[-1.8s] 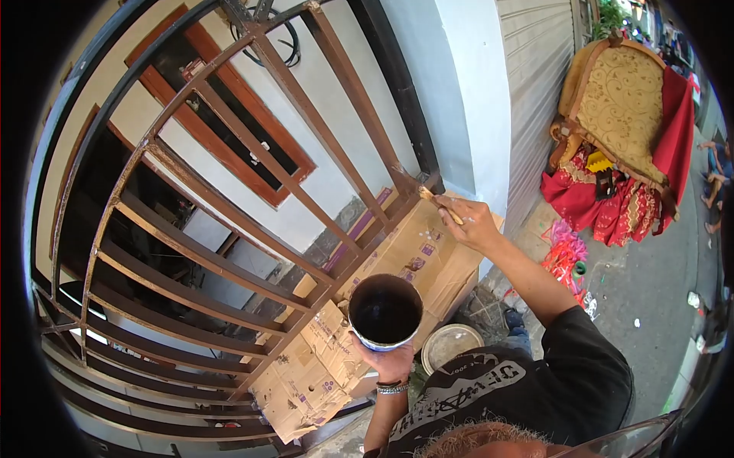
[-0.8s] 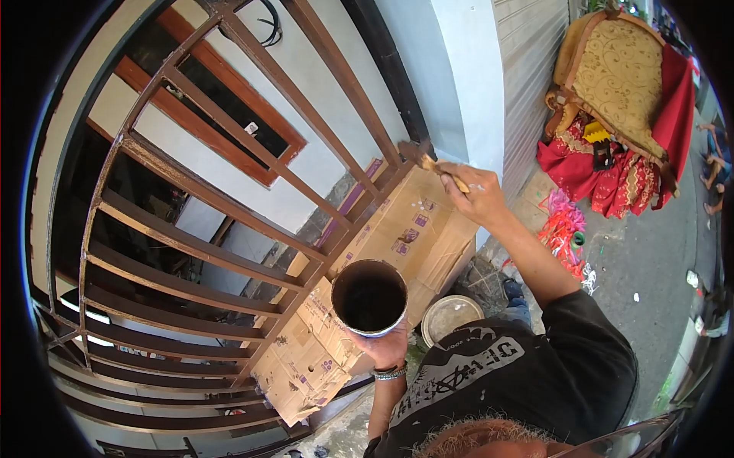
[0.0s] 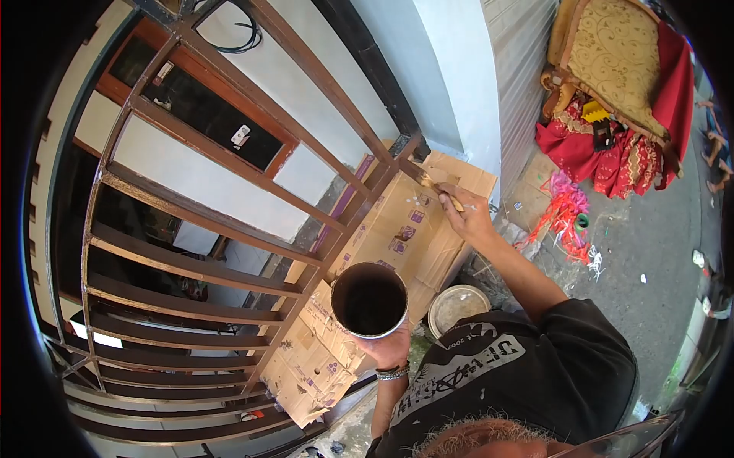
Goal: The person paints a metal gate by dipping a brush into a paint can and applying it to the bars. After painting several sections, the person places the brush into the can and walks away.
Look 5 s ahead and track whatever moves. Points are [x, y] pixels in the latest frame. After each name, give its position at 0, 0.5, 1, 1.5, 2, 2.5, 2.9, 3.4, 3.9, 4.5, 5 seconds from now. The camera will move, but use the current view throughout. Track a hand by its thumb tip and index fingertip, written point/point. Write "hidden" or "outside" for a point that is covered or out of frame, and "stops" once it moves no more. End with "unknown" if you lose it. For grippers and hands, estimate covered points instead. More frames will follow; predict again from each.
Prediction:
blue and white paint can: [369, 301] [365, 302] [367, 298] [372, 297] [362, 303] [373, 303] [373, 306] [371, 312] [373, 311] [383, 313] [387, 312]
wooden-handled paintbrush: [430, 184] [442, 168] [439, 173] [364, 94] outside [374, 145] [367, 73] [404, 111] [380, 117] [197, 44] [209, 64]
left hand: [344, 326]/[362, 291] [347, 326]/[364, 293] [343, 323]/[361, 290] [341, 326]/[361, 292] [333, 333]/[351, 295] [343, 329]/[361, 298] [342, 333]/[360, 298] [340, 337]/[357, 302] [342, 337]/[359, 304] [346, 335]/[369, 304] [351, 332]/[374, 302]
right hand: [440, 198]/[439, 186] [451, 186]/[451, 175] [457, 186]/[452, 177] [384, 100]/[377, 86] outside [409, 158]/[380, 151] [402, 73]/[392, 68] [430, 107]/[420, 101] [413, 116]/[405, 107] [191, 42]/[206, 27] [209, 67]/[220, 54]

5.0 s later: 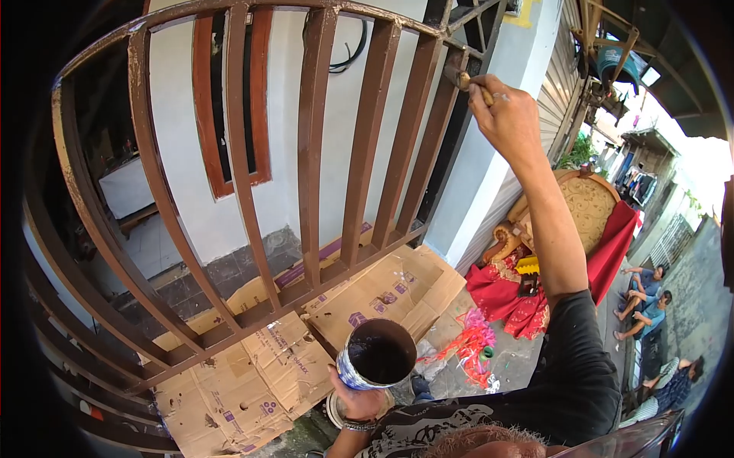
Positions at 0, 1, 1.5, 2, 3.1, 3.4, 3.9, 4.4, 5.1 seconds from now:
blue and white paint can: [376, 355] [393, 352] [397, 350] [397, 349] [393, 351] [394, 351] [397, 352] [400, 353] [406, 354]
wooden-handled paintbrush: [468, 84] [463, 74] [459, 90] [505, 94] [463, 71] [466, 119] [449, 129] [445, 114] [445, 156]
left hand: [328, 368]/[359, 344] [343, 360]/[375, 340] [347, 357]/[379, 339] [346, 354]/[380, 335] [346, 362]/[377, 340] [346, 363]/[378, 342] [350, 363]/[382, 342] [352, 364]/[383, 343] [357, 362]/[389, 342]
right hand: [472, 87]/[477, 88] [489, 90]/[476, 82] [484, 101]/[473, 86] [545, 90]/[529, 89] [488, 83]/[475, 71] [486, 133]/[475, 121] [465, 161]/[462, 154] [462, 140]/[463, 136] [457, 185]/[458, 180]

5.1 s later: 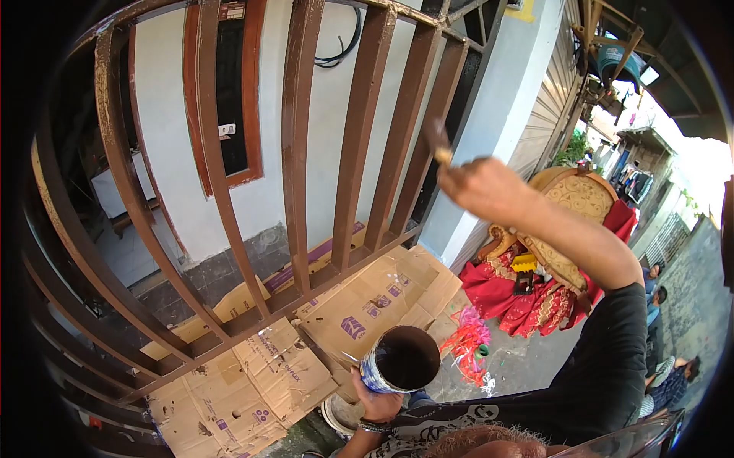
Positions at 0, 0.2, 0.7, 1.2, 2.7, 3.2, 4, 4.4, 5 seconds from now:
blue and white paint can: [400, 361] [400, 362] [398, 364] [371, 376] [336, 362] [340, 334] [339, 342] [334, 339] [362, 335]
wooden-handled paintbrush: [443, 155] [430, 193] [438, 168] [454, 273] [452, 283] [455, 312] [470, 303] [476, 296] [496, 295]
left hand: [351, 369]/[383, 349] [349, 371]/[381, 349] [349, 373]/[381, 353] [329, 384]/[350, 357] [360, 369]/[342, 345] [364, 345]/[351, 324] [364, 340]/[354, 322] [362, 335]/[352, 319] [320, 324]/[331, 301]
right hand: [455, 187]/[456, 181] [445, 205]/[448, 194] [450, 203]/[442, 188] [472, 280]/[465, 276] [468, 291]/[458, 287] [466, 327]/[457, 318] [482, 319]/[473, 304] [494, 306]/[483, 294] [539, 287]/[513, 290]

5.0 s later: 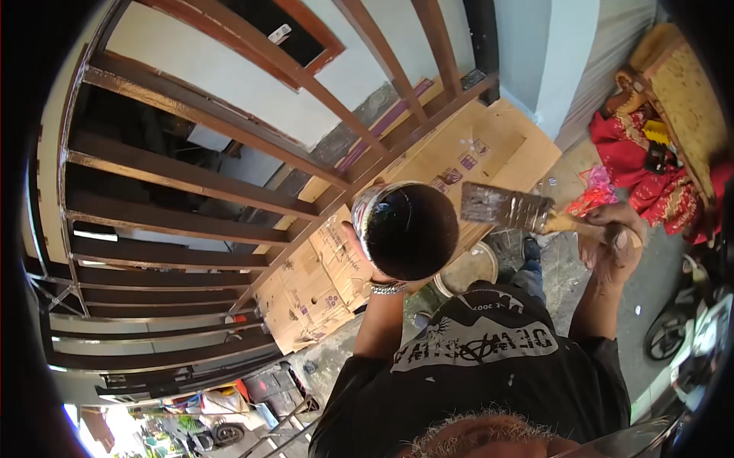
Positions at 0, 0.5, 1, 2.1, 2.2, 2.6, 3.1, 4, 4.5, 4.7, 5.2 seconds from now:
blue and white paint can: [405, 230] [411, 224] [420, 200] [389, 246] [388, 246] [386, 260] [379, 266] [368, 273] [355, 291] stops
wooden-handled paintbrush: [553, 220] [457, 210] [489, 192] [503, 115] [506, 95] [505, 117] hidden hidden hidden hidden hidden
left hand: [352, 226]/[371, 195] [343, 228]/[374, 178] [356, 225]/[378, 188] [334, 273]/[353, 239] [333, 277]/[351, 243] [335, 287]/[352, 254] [328, 297]/[341, 259] [320, 312]/[329, 272] [314, 334]/[322, 289] [313, 339]/[320, 294] [316, 341]/[320, 293]
right hand: [622, 237]/[589, 216] [469, 213]/[464, 207] [528, 184]/[513, 187] [530, 132]/[518, 124] [542, 116]/[527, 104] [536, 124]/[525, 116] unknown

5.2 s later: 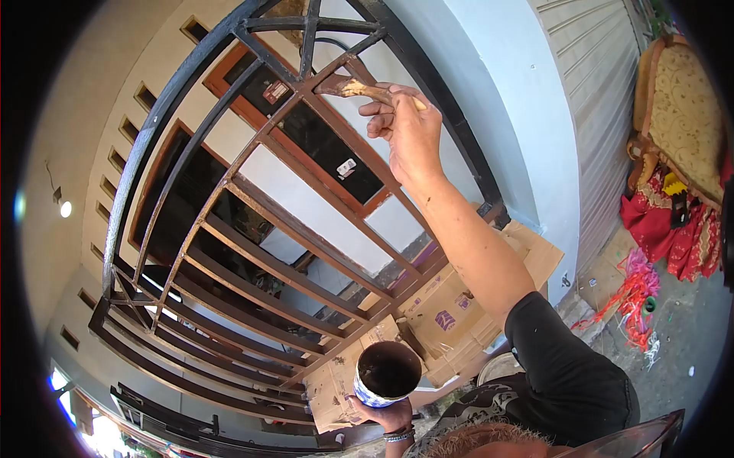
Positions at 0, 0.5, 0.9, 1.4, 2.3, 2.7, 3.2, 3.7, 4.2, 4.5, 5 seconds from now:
blue and white paint can: [387, 373] [390, 369] [388, 370] [386, 365] [386, 368] [383, 368] [385, 367] [390, 358] [395, 354] [390, 353] [371, 360]
wooden-handled paintbrush: [365, 89] [381, 98] [372, 100] [403, 63] [391, 64] [379, 63] [374, 109] [389, 95] [373, 96] [427, 51] [374, 58]
left hand: [349, 400]/[360, 370] [353, 395]/[365, 365] [350, 394]/[362, 365] [349, 390]/[364, 360] [347, 394]/[365, 361] [345, 394]/[363, 361] [345, 392]/[363, 360] [362, 380]/[377, 350] [376, 375]/[391, 346] [366, 377]/[382, 348] [347, 381]/[363, 353]
right hand: [396, 93]/[380, 89] [413, 102]/[397, 101] [398, 104]/[386, 101] [426, 68]/[416, 62] [415, 72]/[408, 66] [408, 72]/[397, 71] [393, 130]/[382, 112] [408, 119]/[393, 104] [396, 120]/[383, 111] [437, 83]/[439, 59] [398, 63]/[390, 56]

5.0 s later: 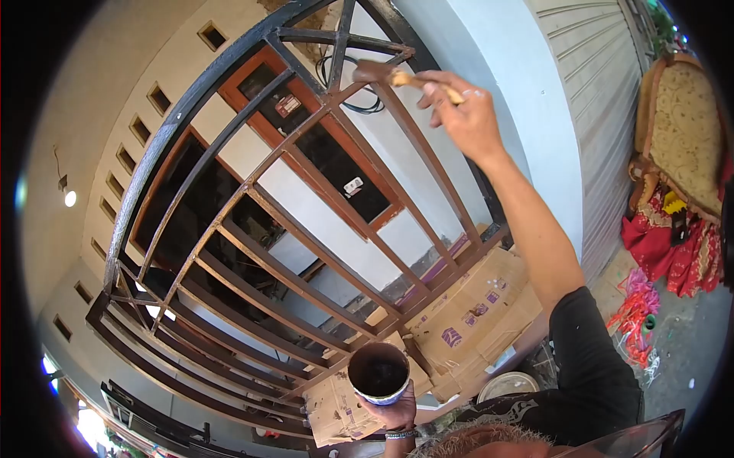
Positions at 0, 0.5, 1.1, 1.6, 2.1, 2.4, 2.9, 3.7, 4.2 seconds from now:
blue and white paint can: [378, 373] [375, 374] [375, 374] [387, 368] [408, 349] [427, 338] [416, 342] [388, 364] [394, 361]
wooden-handled paintbrush: [405, 79] [419, 88] [441, 55] [495, 101] [437, 349] [459, 341] [469, 65] [464, 97] [507, 209]
left hand: [354, 394]/[371, 367] [352, 394]/[368, 368] [354, 395]/[369, 369] [356, 378]/[370, 355] [351, 351]/[381, 312] [373, 345]/[397, 308] [371, 357]/[392, 327] [354, 381]/[366, 357] [362, 374]/[371, 352]
right hand: [427, 85]/[419, 78] [441, 99]/[431, 91] [459, 71]/[455, 59] [537, 135]/[513, 112] [459, 366]/[458, 343] [453, 347]/[450, 335] [509, 70]/[491, 69] [481, 102]/[478, 104] [525, 213]/[518, 212]

